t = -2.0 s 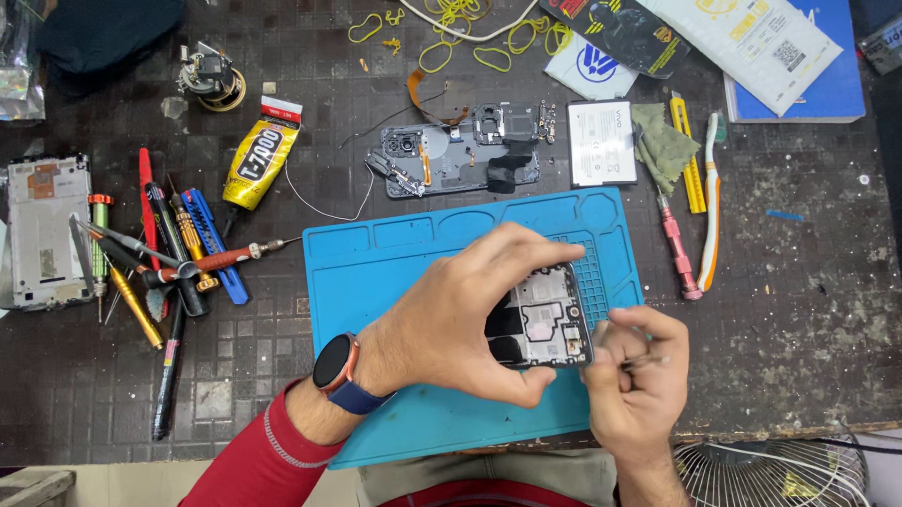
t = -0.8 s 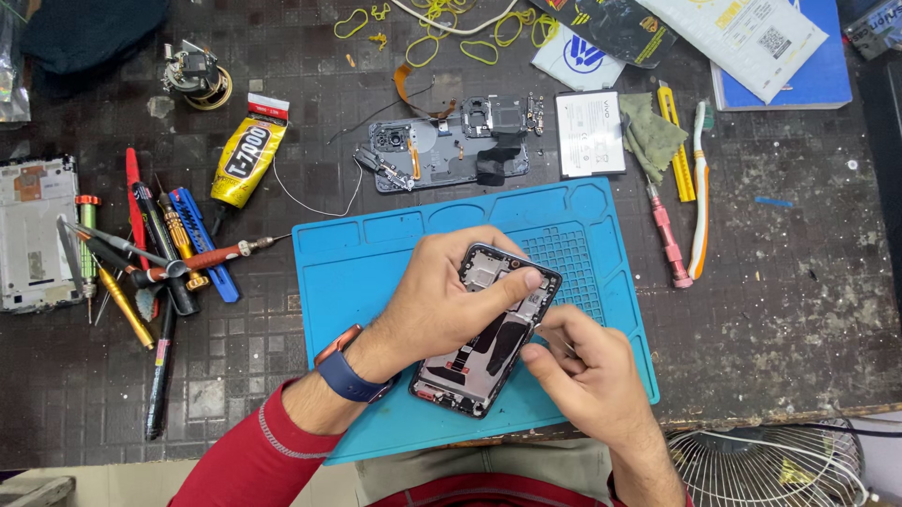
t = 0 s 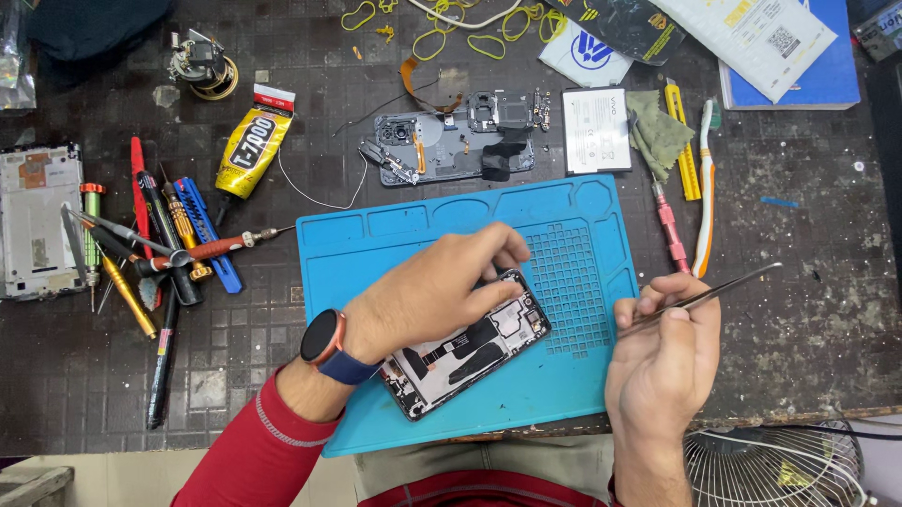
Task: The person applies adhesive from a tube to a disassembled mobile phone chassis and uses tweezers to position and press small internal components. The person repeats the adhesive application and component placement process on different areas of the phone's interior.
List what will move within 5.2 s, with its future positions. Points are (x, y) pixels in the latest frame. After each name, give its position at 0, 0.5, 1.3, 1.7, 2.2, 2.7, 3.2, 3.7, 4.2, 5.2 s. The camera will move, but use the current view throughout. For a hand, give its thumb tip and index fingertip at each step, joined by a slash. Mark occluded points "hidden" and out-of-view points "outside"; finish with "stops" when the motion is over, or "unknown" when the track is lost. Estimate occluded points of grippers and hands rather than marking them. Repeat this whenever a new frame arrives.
metal tweezers: (699, 297) (684, 334) (632, 328) (632, 328) (631, 330) (632, 338) (630, 350) (627, 364) (630, 354) (630, 344)
left hand: (522, 292)/(518, 262) (537, 311)/(536, 284) (513, 365)/(543, 295) (514, 367)/(540, 300) (516, 367)/(541, 301) (519, 362)/(540, 304) (524, 332)/(541, 309) stops
right hand: (675, 308)/(668, 280) (649, 330)/(645, 315) (595, 335)/(597, 320) (593, 335)/(593, 323) (595, 334)/(594, 323) (597, 336)/(596, 329) (592, 343)/(590, 336) (585, 350)/(585, 341) (588, 347)/(590, 336) (589, 338)/(595, 328)

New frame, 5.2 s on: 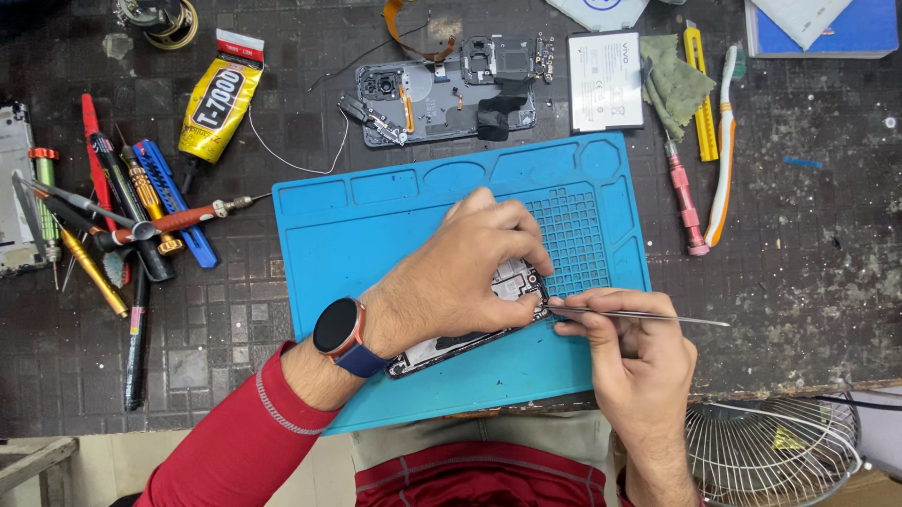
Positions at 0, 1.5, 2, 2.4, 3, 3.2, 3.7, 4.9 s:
metal tweezers: (636, 315) (633, 305) (635, 306) (638, 303) (634, 310) (651, 298) (680, 292) (869, 34)
left hand: (531, 303)/(538, 279) (527, 300)/(539, 278) (528, 299)/(540, 277) (530, 303)/(543, 276) (520, 297)/(541, 272) (518, 294)/(538, 271) (509, 287)/(537, 267) (521, 289)/(539, 277)
right hand: (593, 309)/(600, 299) (588, 303)/(598, 296) (590, 304)/(598, 294) (595, 300)/(603, 292) (588, 307)/(597, 300) (613, 298)/(620, 287) (653, 290)/(653, 276) (831, 67)/(837, 59)

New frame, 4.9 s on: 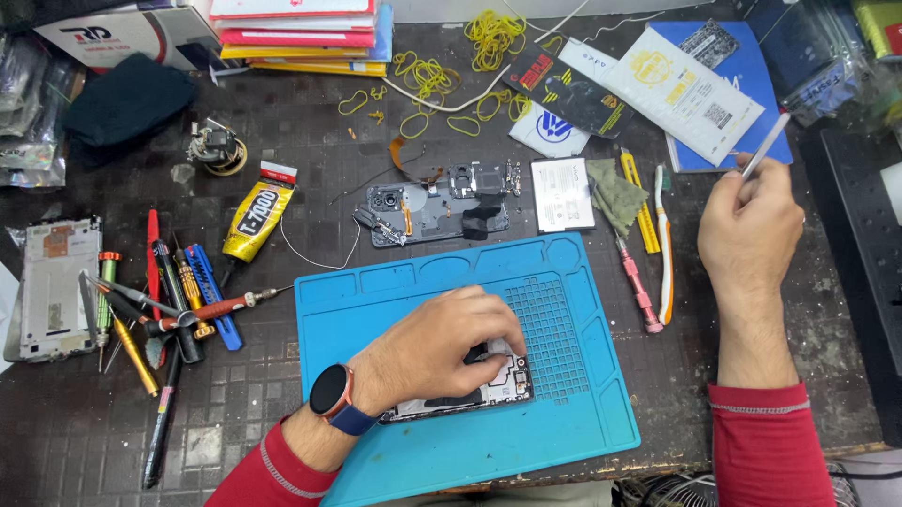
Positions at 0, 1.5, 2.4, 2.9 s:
metal tweezers: (755, 158) (728, 185) (724, 185) (720, 185)
left hand: (499, 366)/(513, 354) (473, 351)/(515, 346) (461, 365)/(515, 353) (462, 363)/(512, 353)
right hand: (735, 181)/(739, 174) (715, 199)/(732, 185) (710, 202)/(737, 186) (707, 199)/(737, 184)

